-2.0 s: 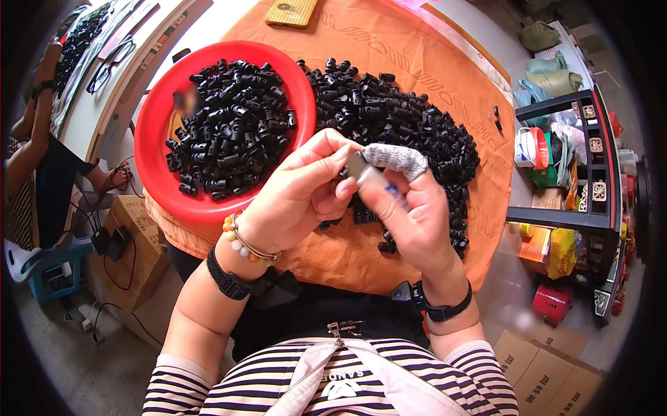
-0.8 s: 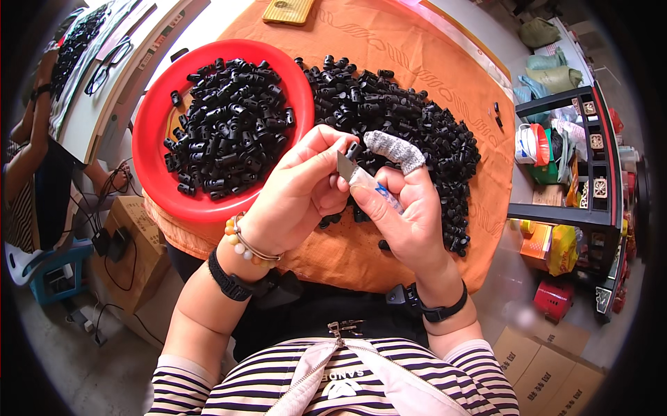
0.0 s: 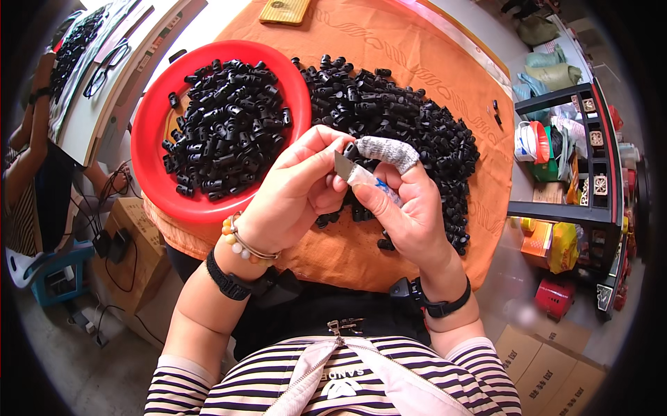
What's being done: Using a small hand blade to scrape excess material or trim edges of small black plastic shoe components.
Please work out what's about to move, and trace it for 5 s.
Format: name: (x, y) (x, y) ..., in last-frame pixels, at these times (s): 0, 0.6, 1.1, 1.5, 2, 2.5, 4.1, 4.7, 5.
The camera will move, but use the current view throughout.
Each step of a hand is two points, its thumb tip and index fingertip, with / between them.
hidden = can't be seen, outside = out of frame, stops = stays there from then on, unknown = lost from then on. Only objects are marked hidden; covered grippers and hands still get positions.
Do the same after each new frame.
small blade with taped handle: (367, 181) (378, 143) (397, 170) (383, 244) (409, 195) (408, 159) (372, 177) (367, 188) (368, 188)
small black plastic component: (349, 153) (355, 163) (285, 99) hidden hidden hidden hidden hidden hidden
small black plastic component: hidden hidden hidden hidden (398, 210) (374, 179) (344, 158) (354, 161) (354, 161)
left hand: (336, 148)/(349, 143) (343, 149)/(357, 153) (265, 101)/(281, 87) (205, 96)/(229, 69) (318, 129)/(333, 128) (365, 172)/(379, 162) (333, 145)/(353, 141) (339, 149)/(349, 152) (339, 152)/(349, 154)
right hand: (361, 187)/(363, 149) (381, 158)/(382, 121) (378, 186)/(388, 140) (396, 247)/(373, 212) (395, 219)/(412, 153) (392, 168)/(399, 118) (372, 191)/(380, 140) (363, 200)/(369, 151) (363, 201)/(367, 154)

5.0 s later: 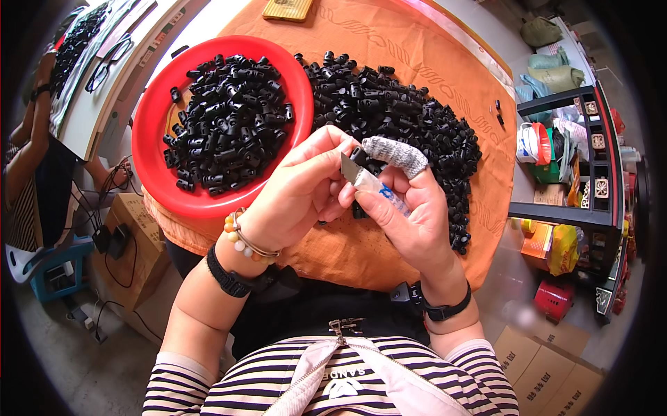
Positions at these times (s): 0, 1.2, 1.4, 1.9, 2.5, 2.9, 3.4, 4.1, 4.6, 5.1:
small blade with taped handle: (371, 184) (371, 188) (370, 188) (374, 188) (381, 146) (407, 159) (365, 212) (358, 210) (418, 178) (407, 185)
small black plastic component: (357, 157) (357, 160) (355, 161) (356, 161) (356, 167) (299, 113) hidden hidden hidden hidden
left hand: (343, 147)/(352, 149) (342, 150)/(349, 151) (339, 145)/(349, 151) (340, 150)/(349, 154) (347, 149)/(355, 162) (281, 105)/(301, 101) (254, 92)/(280, 80) (295, 110)/(317, 106) (361, 160)/(368, 157) (374, 174)/(372, 166)
right hand: (366, 197)/(371, 149) (363, 199)/(371, 151) (362, 199)/(369, 153) (367, 195)/(371, 156) (387, 160)/(390, 118) (384, 164)/(398, 123) (369, 224)/(366, 181) (362, 218)/(364, 180) (397, 193)/(432, 133) (385, 193)/(435, 124)

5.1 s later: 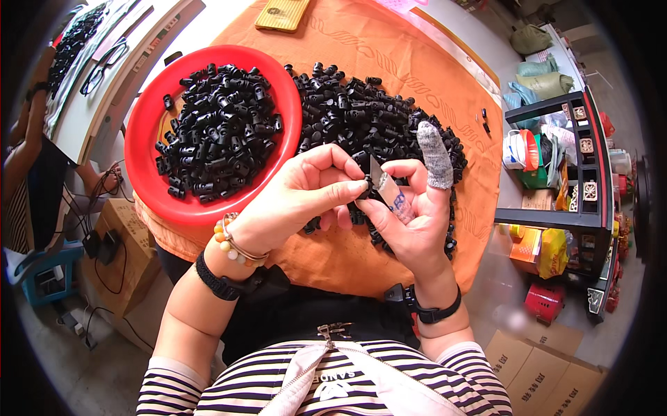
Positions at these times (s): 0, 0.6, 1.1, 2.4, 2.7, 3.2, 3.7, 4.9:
small blade with taped handle: (391, 193) (373, 194) (370, 193) (370, 194) (370, 195) (373, 192) (386, 163) (379, 224)
small black plastic component: (366, 187) (353, 165) (355, 165) (354, 165) (353, 166) (351, 170) (354, 172) hidden
left hand: (359, 183)/(357, 176) (338, 163)/(357, 148) (342, 165)/(359, 152) (336, 168)/(358, 154) (336, 166)/(357, 153) (340, 168)/(356, 150) (340, 171)/(359, 151) (240, 101)/(260, 90)
right hand: (370, 202)/(419, 135) (368, 206)/(372, 168) (363, 201)/(369, 168) (362, 205)/(366, 170) (362, 204)/(367, 167) (367, 203)/(368, 169) (387, 178)/(390, 139) (384, 232)/(376, 201)

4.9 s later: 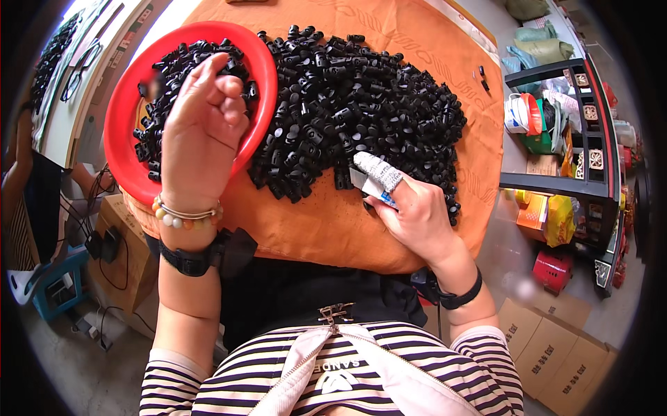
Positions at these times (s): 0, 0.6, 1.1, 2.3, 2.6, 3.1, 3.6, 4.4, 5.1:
small blade with taped handle: (374, 188) (399, 133) (380, 120) (345, 151) (342, 151) (344, 156) (348, 158) (348, 160) (359, 151)
small black plastic component: hidden (361, 140) (339, 140) (324, 122) (322, 121) (323, 124) (325, 126) (322, 128) (321, 137)
left hand: (205, 71)/(227, 57) (342, 136)/(351, 127) (329, 125)/(340, 129) (307, 112)/(322, 109) (306, 111)/(321, 109) (308, 117)/(323, 115) (310, 114)/(326, 115) (313, 116)/(327, 116) (317, 119)/(333, 120)
right hand: (380, 197)/(368, 163) (375, 143)/(386, 92) (357, 131)/(363, 90) (342, 162)/(343, 117) (338, 164)/(341, 116) (341, 168)/(341, 124) (346, 173)/(346, 125) (345, 176)/(339, 136) (354, 165)/(351, 122)

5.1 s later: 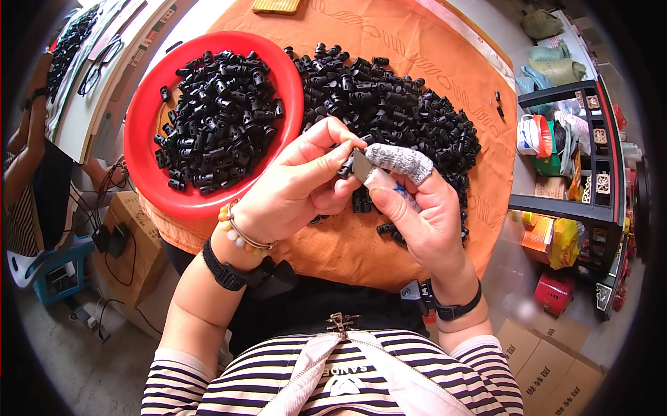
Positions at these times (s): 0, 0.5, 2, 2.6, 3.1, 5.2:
small blade with taped handle: (380, 181) (382, 140) (365, 177) (371, 181) (381, 142) (365, 166)
small black plastic component: (347, 166) (355, 170) (353, 148) (357, 157) (350, 164) (332, 156)
left hand: (344, 148)/(359, 150) (349, 148)/(363, 151) (336, 136)/(351, 134) (341, 147)/(349, 145) (343, 147)/(350, 150) (330, 137)/(343, 137)
right hand: (376, 194)/(375, 152) (375, 148)/(378, 107) (359, 188)/(368, 142) (370, 190)/(372, 149) (386, 156)/(389, 119) (365, 177)/(362, 139)

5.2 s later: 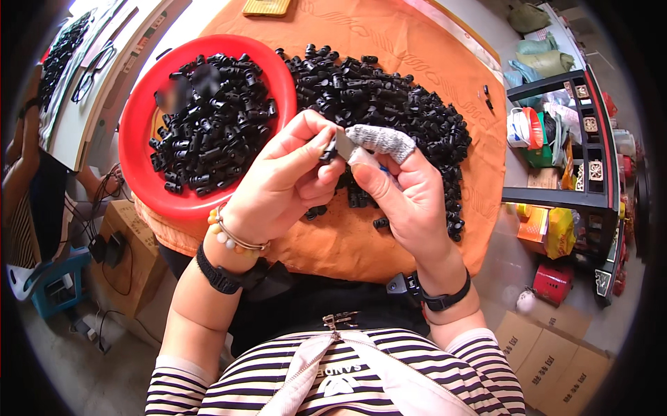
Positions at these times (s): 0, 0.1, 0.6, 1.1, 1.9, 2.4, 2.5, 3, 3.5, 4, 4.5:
small blade with taped handle: (362, 159) (365, 156) (371, 125) (378, 134) (405, 187) (397, 204) (411, 186) (392, 164) (417, 153) (406, 135) (376, 176)
small black plastic component: (329, 151) (333, 148) (344, 152) (347, 141) hidden hidden hidden hidden hidden hidden hidden
small black plastic component: hidden hidden hidden hidden hidden hidden (387, 195) (364, 175) (367, 161) (360, 152) (362, 146)
left hand: (327, 132)/(339, 132) (322, 132)/(337, 133) (335, 139)/(347, 140) (332, 133)/(352, 125) (200, 86)/(202, 59) (282, 106)/(296, 102) (326, 135)/(335, 138) (352, 163)/(374, 166) (354, 175)/(367, 143) (354, 162)/(365, 134) (349, 159)/(361, 133)
right hand: (363, 169)/(357, 133) (370, 163)/(362, 130) (360, 137)/(365, 103) (372, 143)/(370, 116) (389, 198)/(388, 156) (393, 212)/(389, 169) (390, 203)/(401, 150) (371, 186)/(393, 105) (378, 174)/(403, 114) (406, 144)/(401, 108) (369, 191)/(381, 136)

